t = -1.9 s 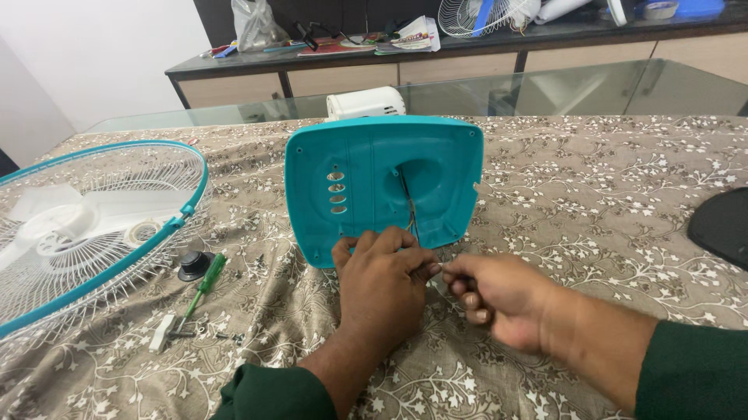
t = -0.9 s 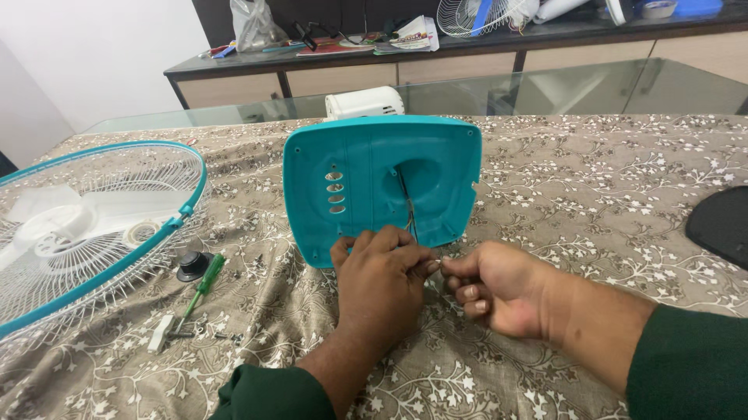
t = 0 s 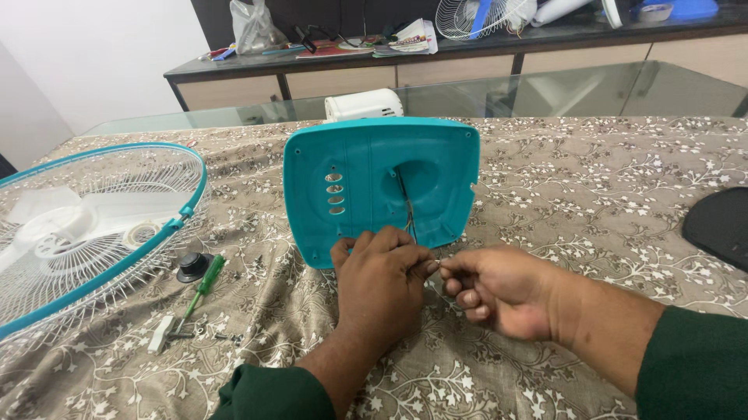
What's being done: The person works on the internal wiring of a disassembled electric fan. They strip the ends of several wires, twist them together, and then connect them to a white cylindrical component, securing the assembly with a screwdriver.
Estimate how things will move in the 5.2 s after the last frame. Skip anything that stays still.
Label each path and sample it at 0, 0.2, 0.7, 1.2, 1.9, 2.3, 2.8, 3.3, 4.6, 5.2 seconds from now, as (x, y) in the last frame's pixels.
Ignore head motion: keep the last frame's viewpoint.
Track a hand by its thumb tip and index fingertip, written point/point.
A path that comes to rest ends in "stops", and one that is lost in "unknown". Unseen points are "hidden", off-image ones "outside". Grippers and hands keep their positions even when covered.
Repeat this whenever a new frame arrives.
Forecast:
right hand: (445, 262)/(446, 277) (461, 254)/(462, 262) (448, 268)/(452, 263) (464, 255)/(466, 253) (450, 278)/(455, 266) (450, 272)/(454, 269) (461, 264)/(452, 242) (448, 265)/(457, 271) (449, 270)/(452, 272) (446, 274)/(443, 261)

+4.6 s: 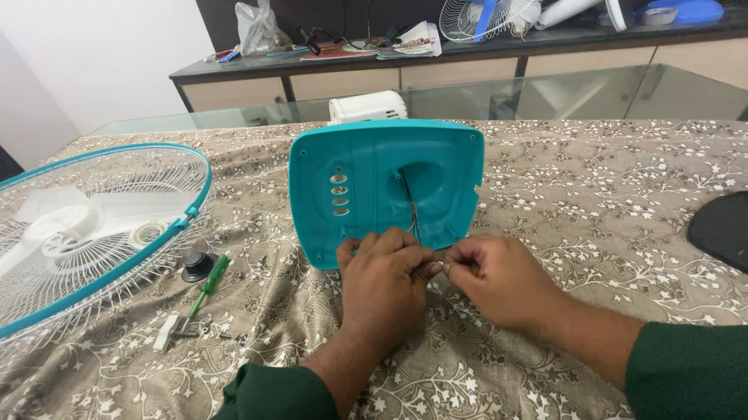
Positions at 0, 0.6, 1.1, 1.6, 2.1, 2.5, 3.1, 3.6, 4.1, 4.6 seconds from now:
right hand: (453, 271)/(456, 273) (450, 275)/(447, 262) (451, 260)/(449, 268) (453, 274)/(455, 259) (452, 273)/(447, 258) (455, 268)/(455, 280) (459, 270)/(445, 246) (451, 268)/(455, 268) (466, 255)/(466, 247) (446, 275)/(447, 256)

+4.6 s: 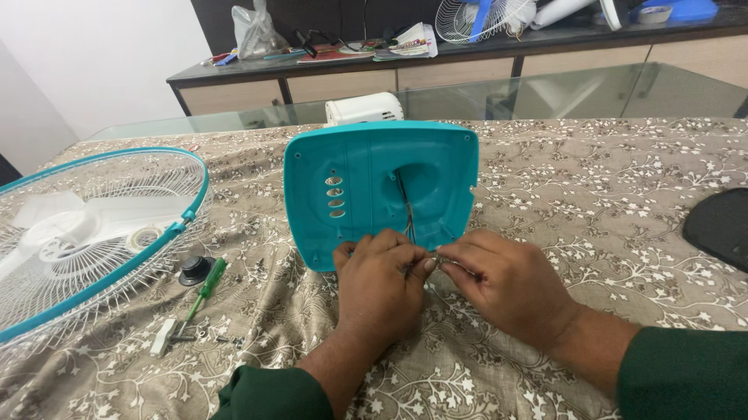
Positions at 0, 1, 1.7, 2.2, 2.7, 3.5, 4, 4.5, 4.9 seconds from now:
left hand: (429, 263)/(424, 262) (433, 264)/(430, 263) (434, 264)/(431, 262) (435, 266)/(433, 262) (433, 261)/(429, 243) (217, 322)/(212, 317) (167, 363)/(159, 358) (189, 346)/(181, 338) (196, 336)/(191, 331)
right hand: (441, 275)/(441, 256) (458, 260)/(456, 273) (448, 265)/(453, 267) (449, 264)/(448, 263) (459, 253)/(457, 238) (439, 291)/(457, 300) (370, 326)/(379, 318) (378, 335)/(387, 322) (380, 336)/(389, 322)

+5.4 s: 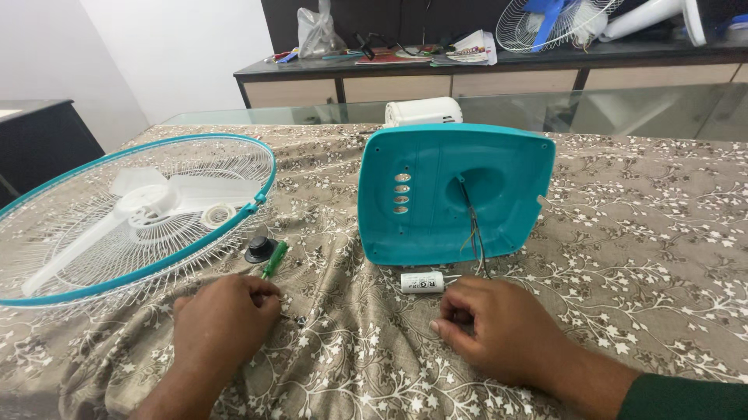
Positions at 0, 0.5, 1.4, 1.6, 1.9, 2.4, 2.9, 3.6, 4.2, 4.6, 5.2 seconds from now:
white cylindrical capacitor: (422, 282) (422, 282) (422, 282) (422, 282) (422, 282) (422, 282) (422, 282) (429, 289) (415, 260) (445, 234) (439, 205)
bundle of thin fan wires: (475, 231) (475, 231) (475, 231) (475, 231) (475, 231) (475, 231) (475, 231) (475, 231) (457, 220) (463, 218) (464, 218)
small metal screw: (288, 317) (288, 317) (288, 317) (290, 317) (294, 315) (370, 295) (497, 327) hidden hidden hidden hidden
left hand: (273, 301)/(272, 296) (311, 255)/(320, 247) (275, 309)/(272, 299) (289, 322)/(296, 298) (290, 321)/(292, 312) (367, 300)/(365, 297) (489, 337)/(491, 321) (418, 301)/(416, 272) (429, 274)/(404, 252) (453, 246)/(438, 248) (443, 222)/(429, 202)
right hand: (441, 330)/(451, 317) (438, 328)/(450, 316) (438, 331)/(446, 317) (438, 331)/(448, 320) (438, 330)/(450, 319) (445, 298)/(456, 300) (499, 326)/(497, 321) (574, 312)/(579, 301) (571, 312)/(579, 302) stops

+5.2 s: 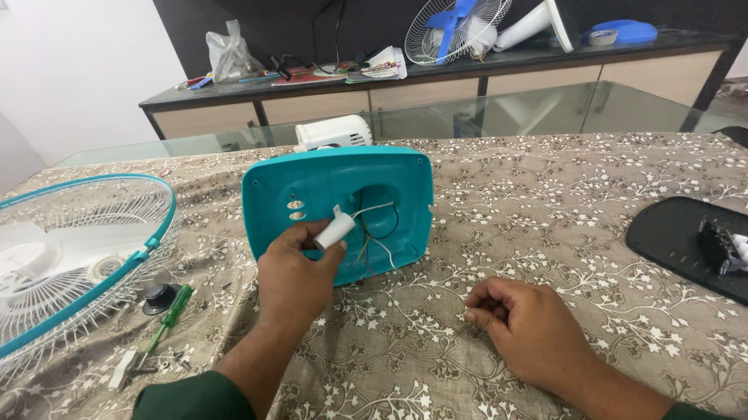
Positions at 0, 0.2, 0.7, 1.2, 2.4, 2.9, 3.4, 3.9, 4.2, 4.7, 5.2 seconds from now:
white cylindrical capacitor: (334, 231) (336, 237) (350, 234) (344, 244) (362, 263) (385, 278) (359, 262) (347, 239) (345, 234) (343, 226) (347, 235)
left hand: (342, 246)/(328, 227) (344, 250)/(331, 228) (336, 234)/(345, 241) (326, 245)/(345, 257) (345, 272)/(376, 273) (378, 282)/(401, 288) (377, 272)/(354, 262) (358, 252)/(343, 221) (366, 260)/(335, 217) (361, 251)/(337, 208) (365, 259)/(341, 217)
right hand: (464, 316)/(473, 305) (463, 314)/(472, 303) (462, 313)/(473, 302) (461, 316)/(472, 304) (434, 266)/(436, 272) (400, 258)/(394, 258) (402, 279)/(399, 256) (402, 301)/(404, 294) stops

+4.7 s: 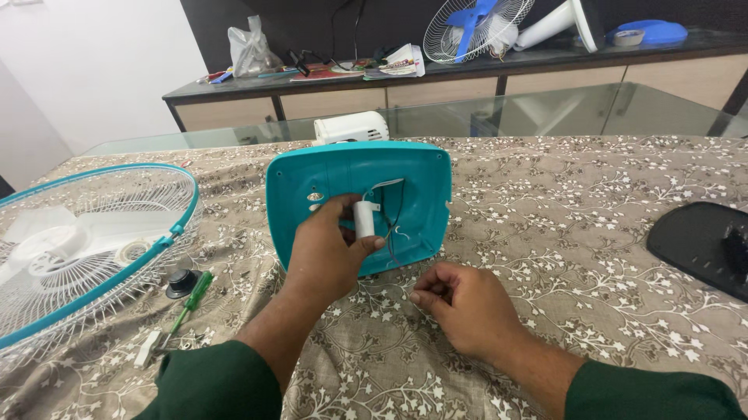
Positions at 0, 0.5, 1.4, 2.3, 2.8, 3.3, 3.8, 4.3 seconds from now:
white cylindrical capacitor: (363, 218) (367, 228) (360, 221) (358, 219) (364, 225) (361, 237) (359, 216) (359, 210)
left hand: (380, 244)/(357, 200) (384, 251)/(361, 209) (353, 223)/(356, 215) (363, 225)/(360, 214) (382, 243)/(362, 206) (377, 248)/(356, 225) (374, 224)/(357, 199) (373, 216)/(356, 197)
right hand: (414, 298)/(422, 295) (416, 295)/(422, 292) (389, 247)/(404, 237) (407, 244)/(420, 235) (413, 223)/(418, 217) (388, 253)/(389, 246) (398, 218)/(399, 213) (393, 209)/(397, 204)

